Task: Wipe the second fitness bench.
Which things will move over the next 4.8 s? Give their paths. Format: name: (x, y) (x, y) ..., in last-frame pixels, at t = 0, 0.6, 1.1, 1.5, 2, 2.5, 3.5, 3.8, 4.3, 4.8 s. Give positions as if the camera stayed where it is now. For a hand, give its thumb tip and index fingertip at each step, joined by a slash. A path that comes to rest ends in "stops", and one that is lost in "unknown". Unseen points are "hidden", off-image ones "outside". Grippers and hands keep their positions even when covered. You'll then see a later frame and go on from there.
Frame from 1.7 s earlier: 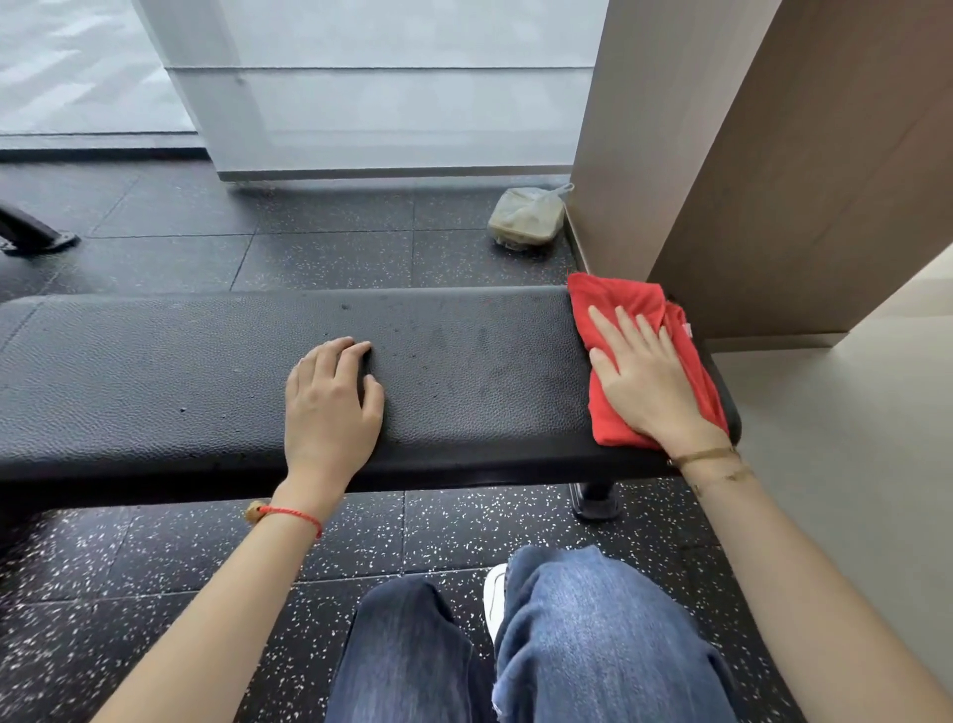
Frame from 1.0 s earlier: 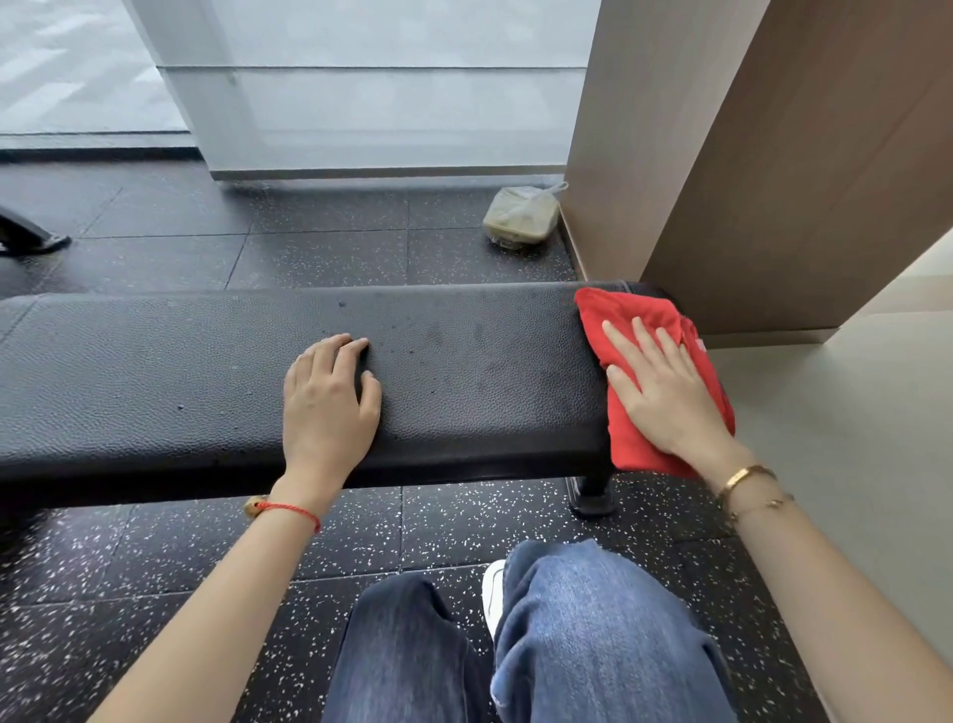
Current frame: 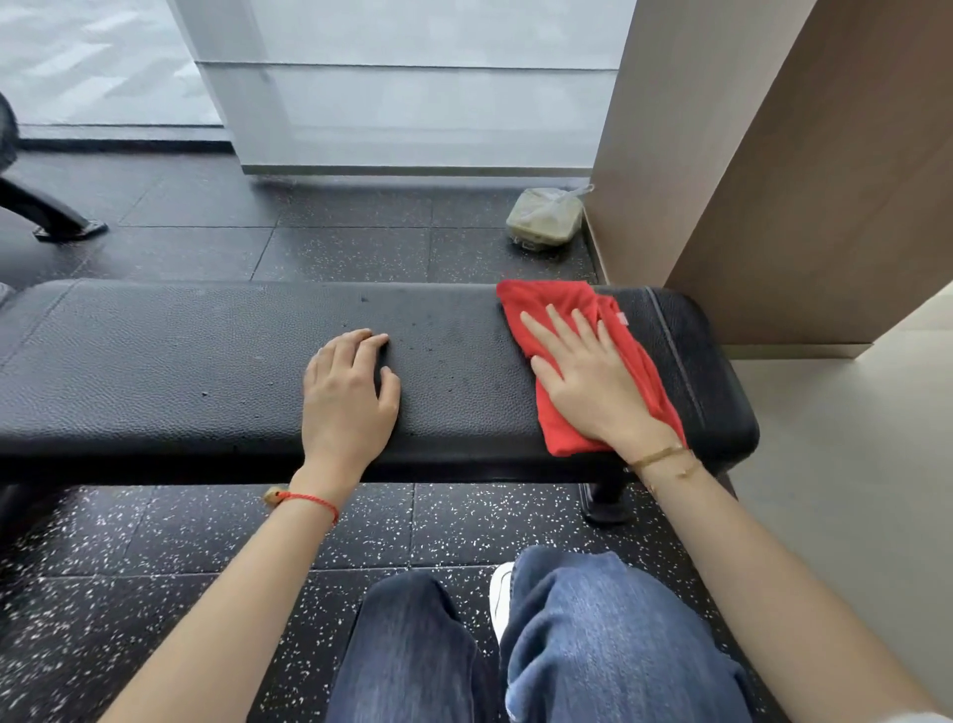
red cleaning cloth: (585, 367) (680, 377) (567, 360) (580, 332) (562, 332) (531, 348) (506, 380) (497, 350) (482, 330) (445, 316)
left hand: (383, 370)/(376, 340) (382, 371)/(375, 341) (383, 372)/(376, 340) (384, 370)/(377, 341) (365, 363)/(360, 335) (328, 367)/(325, 342) stops
right hand: (537, 359)/(529, 314) (638, 363)/(638, 318) (517, 354)/(508, 308) (531, 316)/(530, 276) (514, 319)/(512, 280) (484, 342)/(472, 300) (459, 382)/(437, 339) (447, 347)/(433, 305) (433, 322)/(423, 282) (393, 302)/(382, 268)

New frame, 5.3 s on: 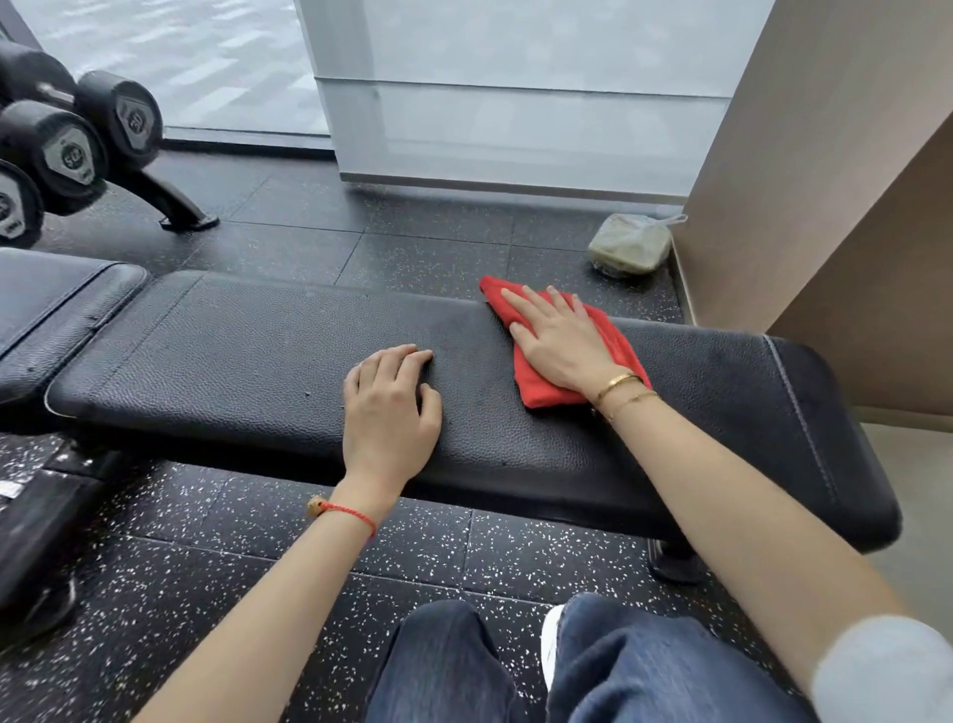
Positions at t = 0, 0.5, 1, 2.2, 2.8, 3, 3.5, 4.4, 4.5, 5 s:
red cleaning cloth: (561, 344) (611, 378) (597, 421) (568, 420) (624, 440) (711, 412) (788, 452) (536, 362) (493, 354) (481, 403)
left hand: (423, 388)/(422, 358) (424, 388)/(422, 357) (426, 389)/(424, 358) (422, 388)/(422, 358) (429, 379)/(425, 357) (494, 390)/(491, 362) (522, 406)/(523, 376) (387, 364)/(391, 333) (315, 363)/(318, 333) (266, 370)/(271, 348)
right hand: (514, 325)/(506, 289) (560, 365)/(552, 321) (547, 412)/(532, 363) (517, 416)/(499, 364) (568, 434)/(553, 380) (661, 396)/(660, 351) (736, 429)/(738, 379) (488, 350)/(477, 310) (443, 346)/(430, 308) (435, 401)/(414, 356)

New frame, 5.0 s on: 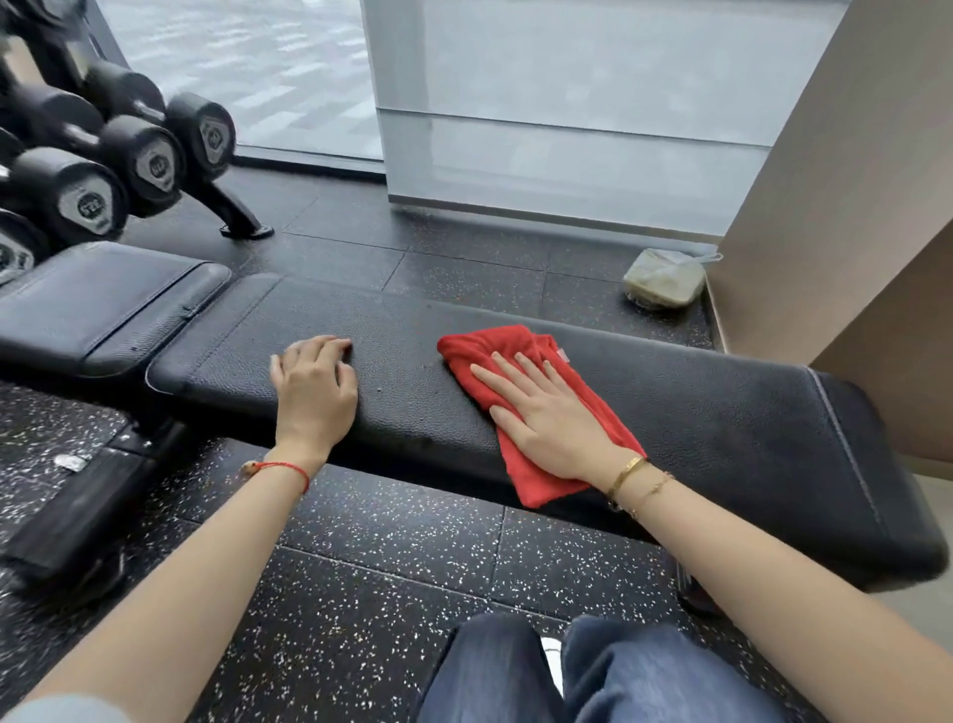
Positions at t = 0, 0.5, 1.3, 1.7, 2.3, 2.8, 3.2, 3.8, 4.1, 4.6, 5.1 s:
red cleaning cloth: (539, 411) (468, 401) (457, 356) (420, 332) (451, 330) (440, 363) (436, 403) (467, 386) (450, 333) (442, 357) (445, 381)
left hand: (340, 367)/(345, 348) (342, 366)/(348, 346) (333, 364)/(337, 343) (324, 366)/(321, 342) (325, 371)/(319, 343) (298, 374)/(296, 341) (282, 378)/(276, 346) (316, 361)/(301, 338) (316, 358)/(307, 340) stops
right hand: (496, 406)/(478, 363) (415, 399)/(401, 357) (405, 360)/(388, 322) (372, 331)/(365, 296) (404, 328)/(396, 293) (388, 367)/(379, 327) (387, 410)/(369, 369) (421, 393)/(400, 354) (402, 330)/(396, 295) (393, 356)/(386, 316) (398, 380)/(390, 339)

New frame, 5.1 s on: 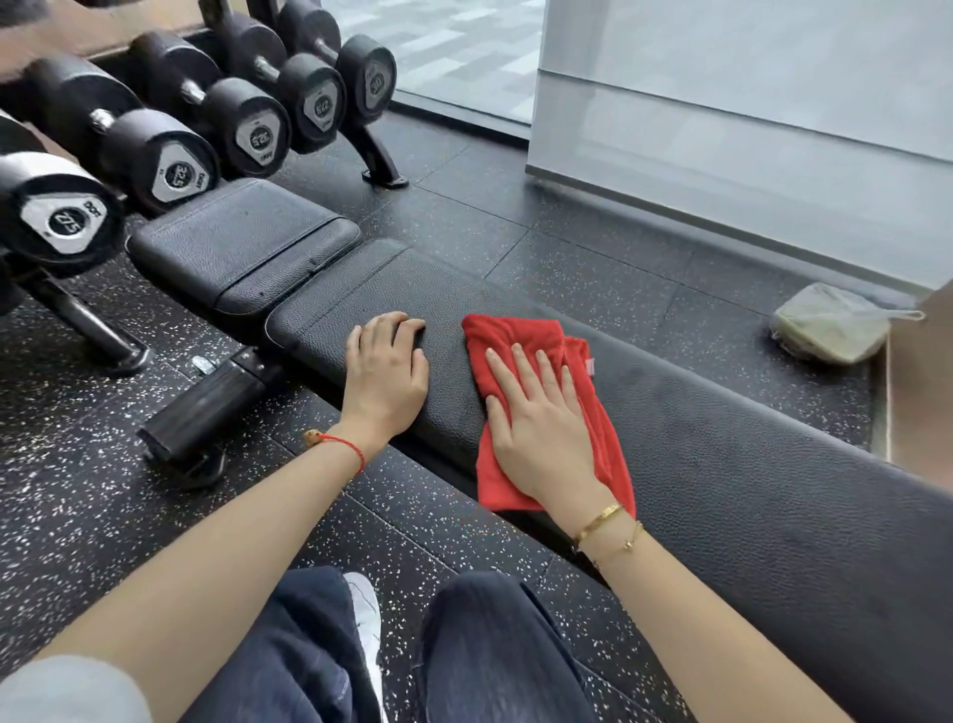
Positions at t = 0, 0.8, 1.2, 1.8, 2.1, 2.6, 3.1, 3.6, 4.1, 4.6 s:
red cleaning cloth: (543, 413) (555, 352) (630, 410) (605, 436) (604, 369) (613, 420) (570, 429) (693, 435) (926, 560) (824, 544)
left hand: (417, 352)/(415, 328) (417, 354)/(414, 326) (417, 353)/(414, 326) (416, 355)/(415, 328) (418, 354)/(414, 329) (419, 354)/(414, 328) (428, 354)/(428, 331) (587, 402)/(590, 370) (623, 434)/(624, 397) (625, 436)/(630, 400)
right hand: (494, 398)/(496, 351) (506, 335)/(512, 294) (581, 397)/(575, 349) (550, 430)/(537, 378) (551, 348)/(550, 308) (563, 407)/(552, 360) (517, 416)/(512, 365) (637, 409)/(645, 361) (854, 513)/(876, 461) (748, 505)/(754, 445)

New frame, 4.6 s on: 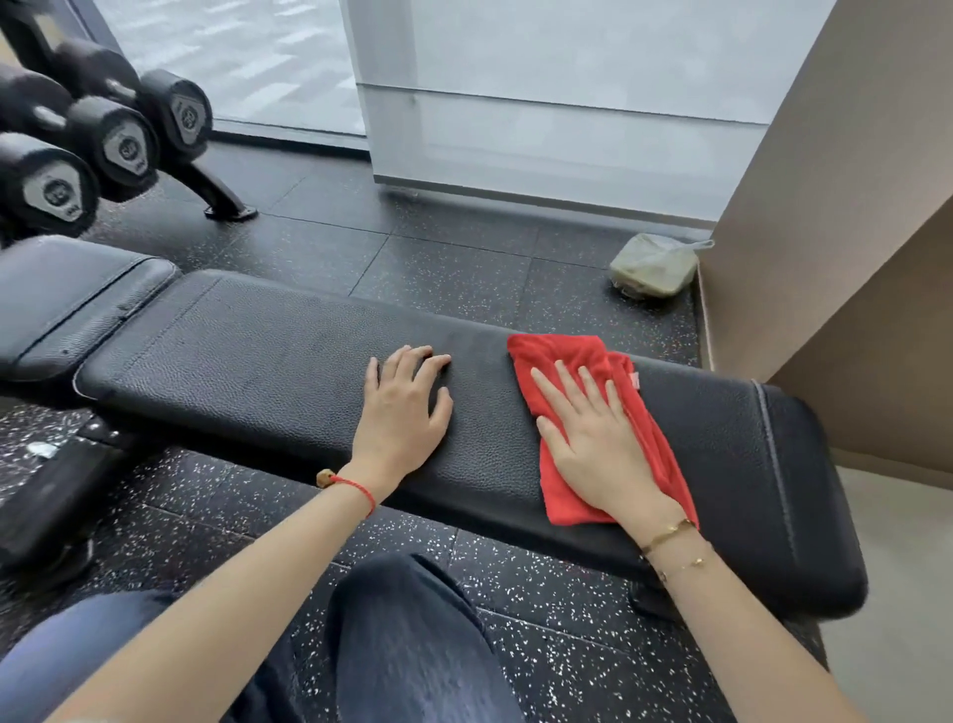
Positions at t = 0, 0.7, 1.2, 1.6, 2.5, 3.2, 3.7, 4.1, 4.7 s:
red cleaning cloth: (599, 429) (287, 369) (237, 329) (215, 365) (193, 302) (109, 339) (146, 290) (127, 315) (202, 288)
left hand: (441, 390)/(442, 359) (175, 363)/(183, 332) (123, 348)/(138, 318) (123, 350)/(137, 320) (18, 326)/(26, 294) outside stops
right hand: (542, 417)/(538, 368) (224, 365)/(226, 326) (185, 319)/(192, 285) (169, 368)/(157, 329) (137, 301)/(134, 271) (54, 351)/(36, 319) (93, 295)/(86, 263) (78, 323)/(65, 290) (157, 287)/(161, 255)

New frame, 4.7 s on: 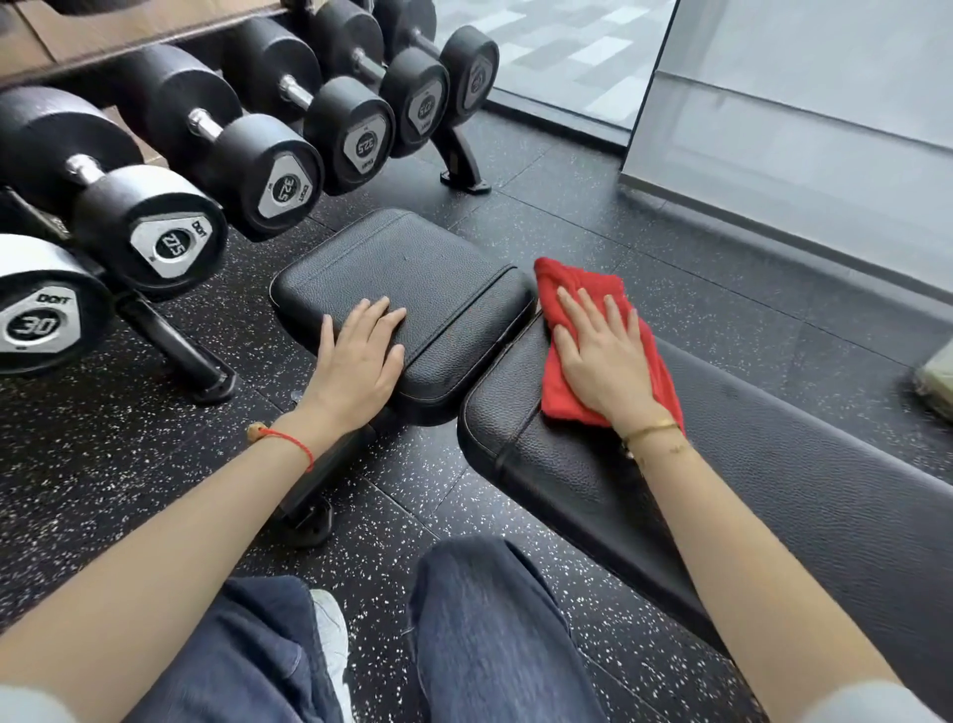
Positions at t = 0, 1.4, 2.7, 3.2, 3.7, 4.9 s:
red cleaning cloth: (603, 346) (546, 385) (434, 271) (383, 301) (444, 317) (441, 285)
left hand: (397, 344)/(398, 306) (402, 340)/(402, 306) (300, 313)/(309, 286) (286, 311)/(299, 296) (362, 308)/(358, 272) (353, 308)/(341, 277)
right hand: (557, 332)/(561, 291) (495, 375)/(480, 333) (395, 266)/(388, 232) (336, 303)/(318, 266) (403, 318)/(392, 272) (392, 283)/(383, 244)

